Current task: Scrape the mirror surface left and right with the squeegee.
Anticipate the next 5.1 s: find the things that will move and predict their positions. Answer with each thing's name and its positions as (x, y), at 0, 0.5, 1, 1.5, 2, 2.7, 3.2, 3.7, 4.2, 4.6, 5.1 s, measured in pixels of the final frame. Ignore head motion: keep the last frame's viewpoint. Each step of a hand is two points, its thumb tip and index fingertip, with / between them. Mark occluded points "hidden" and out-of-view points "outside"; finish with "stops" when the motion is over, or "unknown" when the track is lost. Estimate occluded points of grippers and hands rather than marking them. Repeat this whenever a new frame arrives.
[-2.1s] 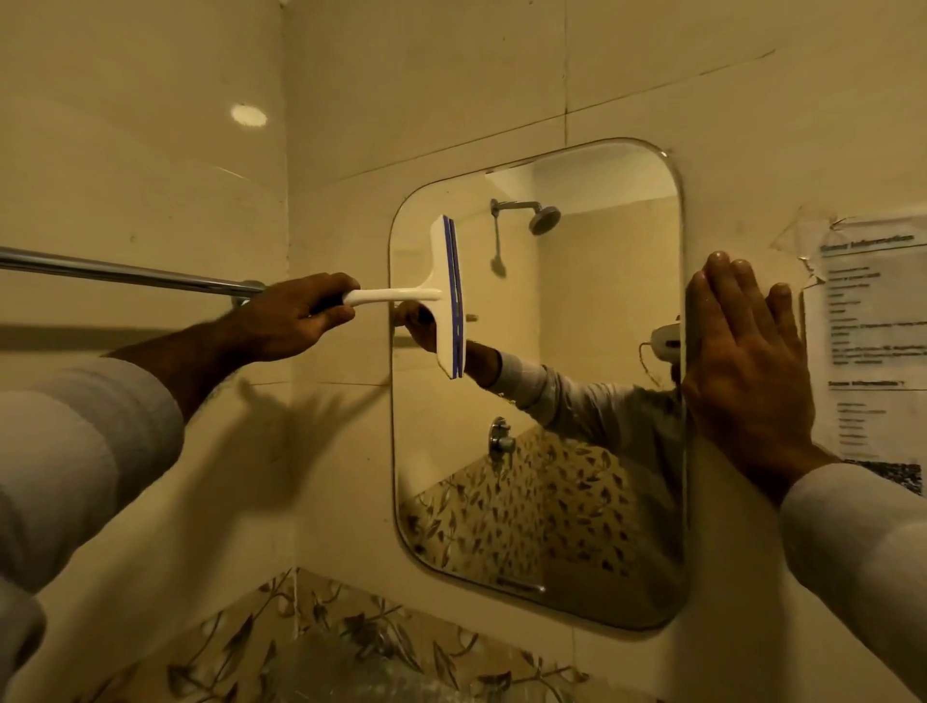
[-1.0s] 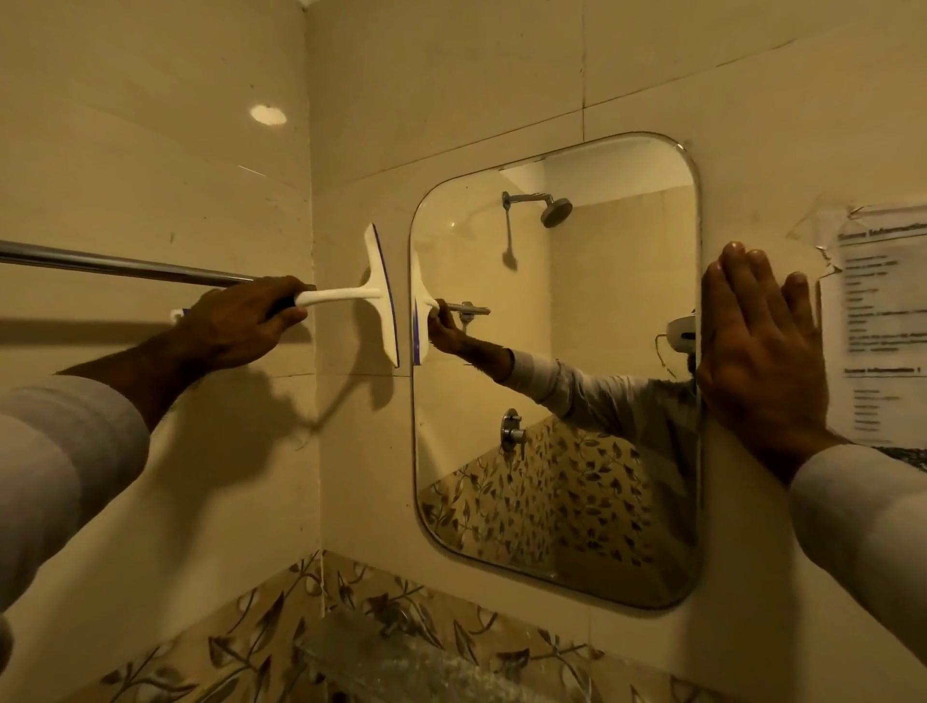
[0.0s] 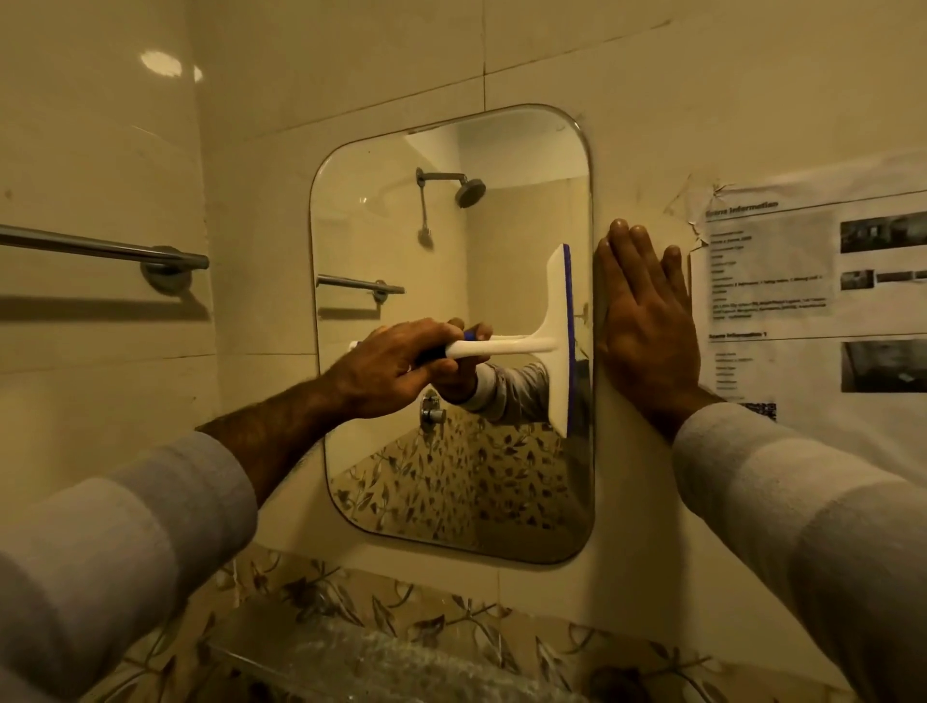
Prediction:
white and blue squeegee: (510, 345) (353, 338) (288, 338) (267, 344) (428, 370) (519, 425) (373, 412) (303, 411) (273, 413) (389, 448) (534, 526)
left hand: (453, 365)/(464, 344) (290, 356)/(302, 343) (227, 361)/(233, 351) (207, 366)/(215, 357) (368, 394)/(382, 375) (460, 442)/(471, 419) (312, 432)/(324, 415) (243, 434)/(251, 417) (216, 436)/(223, 421) (331, 474)/(344, 456) (472, 539)/(478, 513)
right hand: (602, 305)/(610, 238) (591, 308)/(606, 237) (594, 311)/(611, 238) (594, 309)/(613, 234) (612, 303)/(610, 235) (610, 303)/(610, 236) (592, 305)/(608, 235) (578, 311)/(605, 245) (579, 314)/(607, 244) (611, 300)/(613, 234) (608, 301)/(610, 233)

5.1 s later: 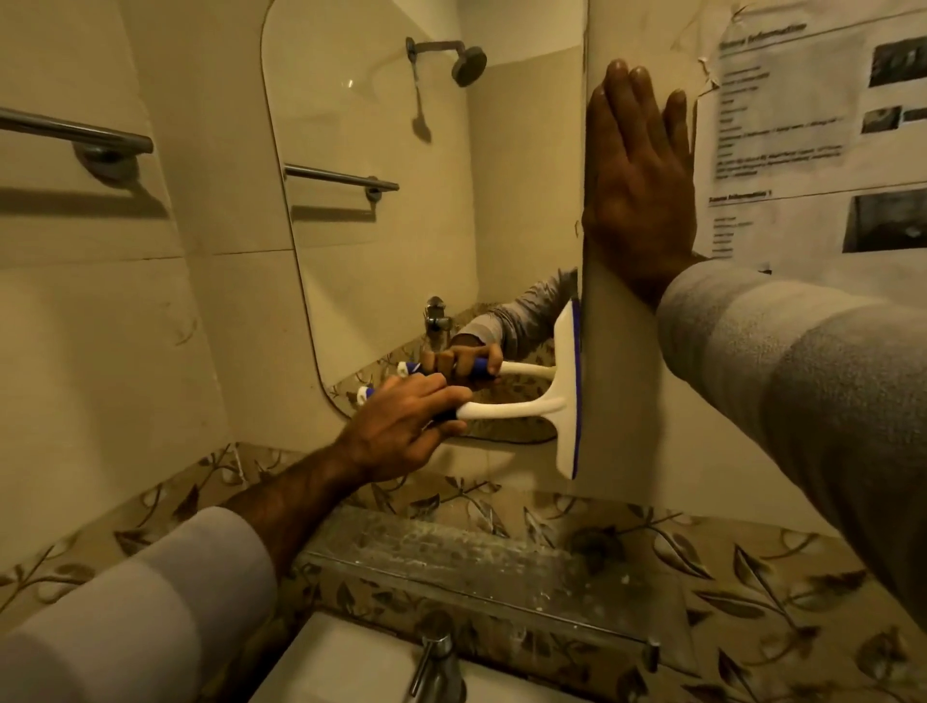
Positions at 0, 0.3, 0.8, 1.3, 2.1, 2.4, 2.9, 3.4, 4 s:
white and blue squeegee: (521, 409) (510, 411) (407, 412) (285, 403) (240, 375) (199, 253) (211, 60) outside (277, 74)
left hand: (461, 422)/(466, 401) (454, 425)/(460, 406) (352, 433)/(360, 416) (229, 424)/(233, 411) (186, 407)/(193, 391) (167, 313)/(170, 300) (236, 120)/(230, 127) (275, 26)/(260, 37) (296, 120)/(294, 136)
right hand: (601, 168)/(607, 82) (604, 166)/(606, 82) (594, 172)/(603, 84) (585, 171)/(607, 85) (585, 177)/(606, 85) (594, 175)/(608, 85) stops

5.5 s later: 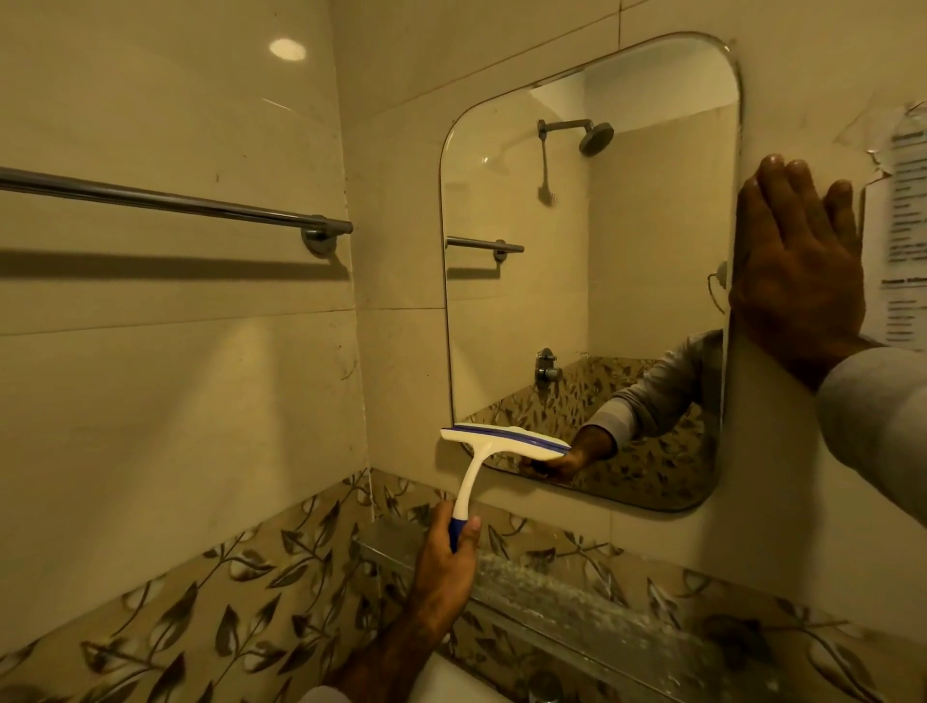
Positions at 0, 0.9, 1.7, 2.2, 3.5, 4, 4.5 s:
white and blue squeegee: (472, 473) (485, 211) (512, 207) (514, 418) (554, 219) (606, 101) (615, 177)
left hand: (476, 515)/(473, 508) (501, 256)/(492, 259) (525, 242)/(520, 248) (523, 461)/(516, 453) (570, 267)/(563, 270) (618, 152)/(605, 155) (623, 230)/(614, 228)
right hand: (736, 253)/(760, 175) (755, 254)/(761, 177) (748, 255)/(759, 178) (743, 251)/(760, 175) (755, 253)/(763, 175) (746, 244)/(760, 176) (748, 257)/(759, 175)

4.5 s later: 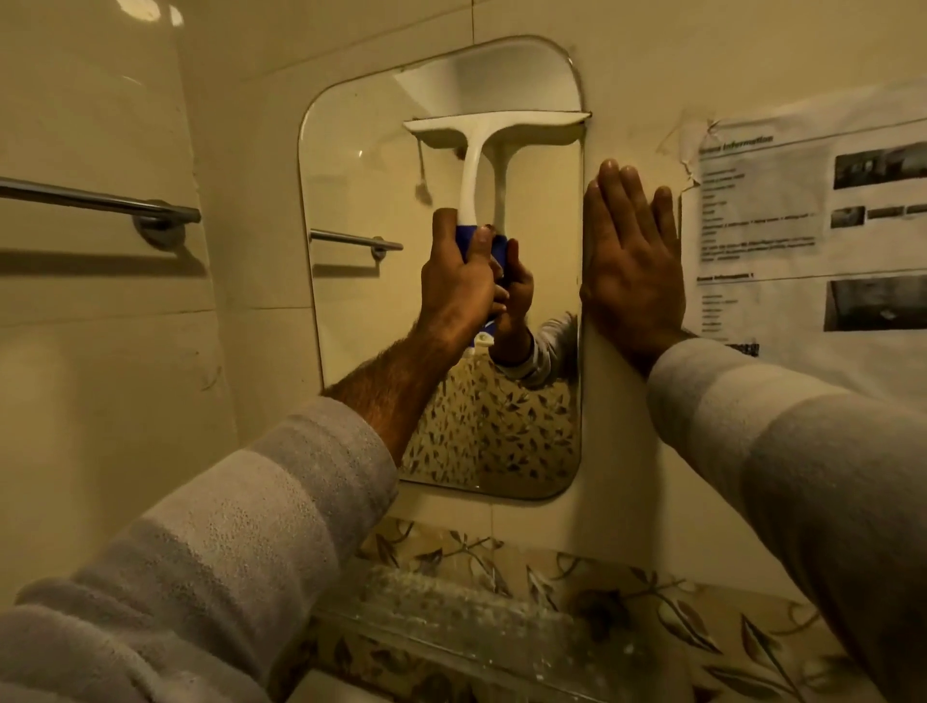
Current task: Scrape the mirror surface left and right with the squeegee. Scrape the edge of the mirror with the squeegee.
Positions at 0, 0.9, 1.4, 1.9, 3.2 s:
white and blue squeegee: (471, 171) (473, 474) (472, 495) (473, 515) (319, 260)
left hand: (481, 225)/(475, 224) (479, 531)/(476, 528) (480, 556)/(476, 548) (482, 575)/(482, 574) (377, 301)/(375, 301)
right hand: (597, 255)/(600, 177) (605, 234)/(601, 174) (600, 236)/(601, 174) (603, 237)/(601, 176) (597, 246)/(602, 175)

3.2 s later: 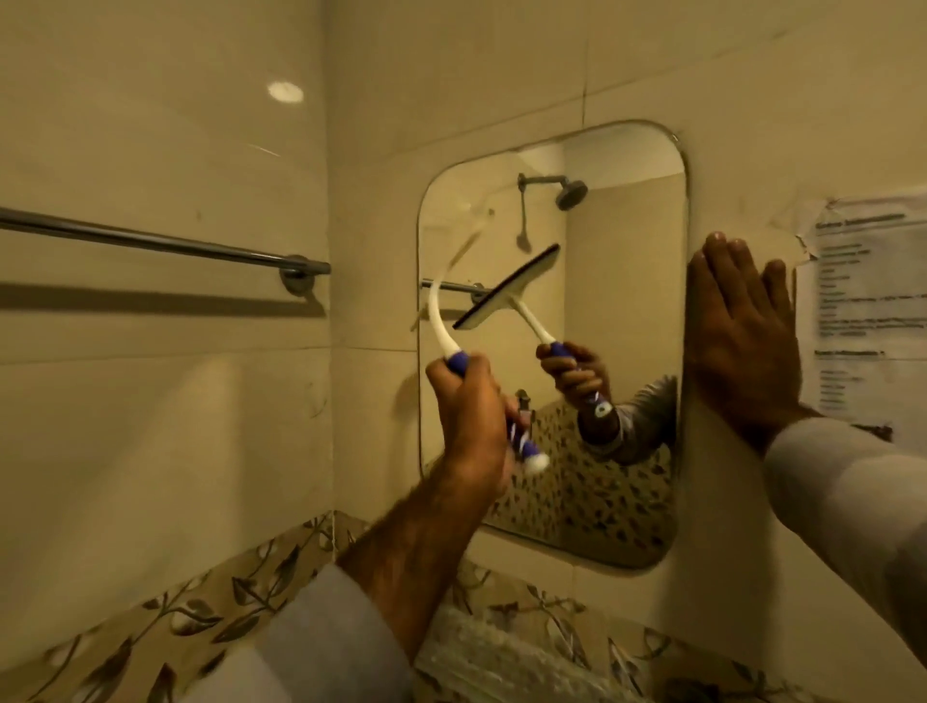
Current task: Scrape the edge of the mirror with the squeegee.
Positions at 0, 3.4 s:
white and blue squeegee: (437, 319) (515, 196)
left hand: (484, 357)/(482, 357) (595, 161)/(584, 175)

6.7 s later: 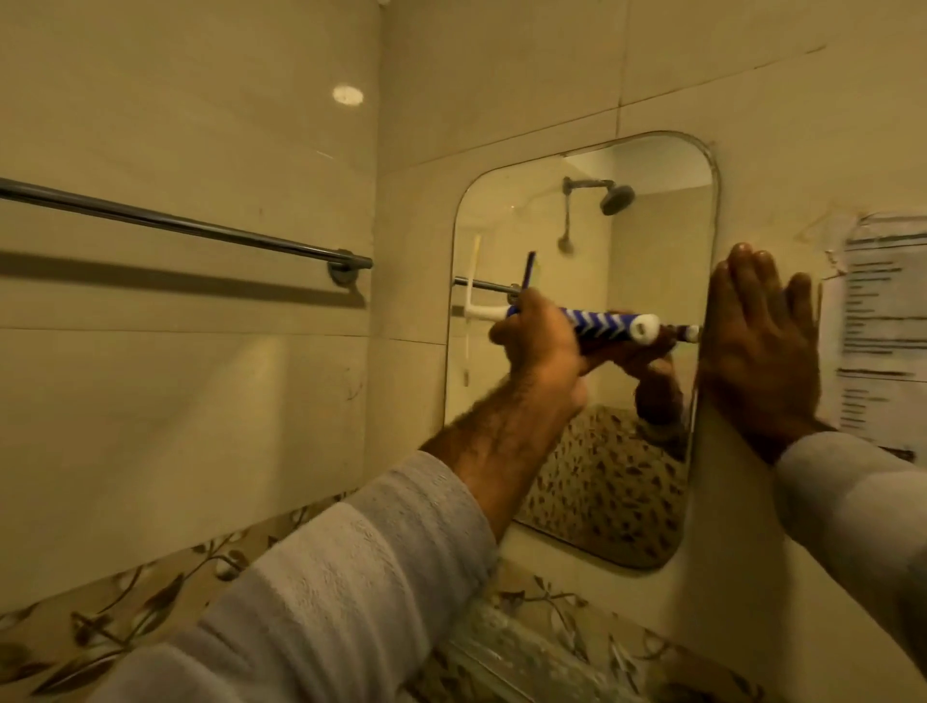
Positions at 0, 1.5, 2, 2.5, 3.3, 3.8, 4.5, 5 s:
white and blue squeegee: (495, 313) (663, 394) hidden hidden (462, 441) (573, 477) (645, 503) hidden
left hand: (538, 302)/(539, 315) (720, 382)/(732, 391) unknown

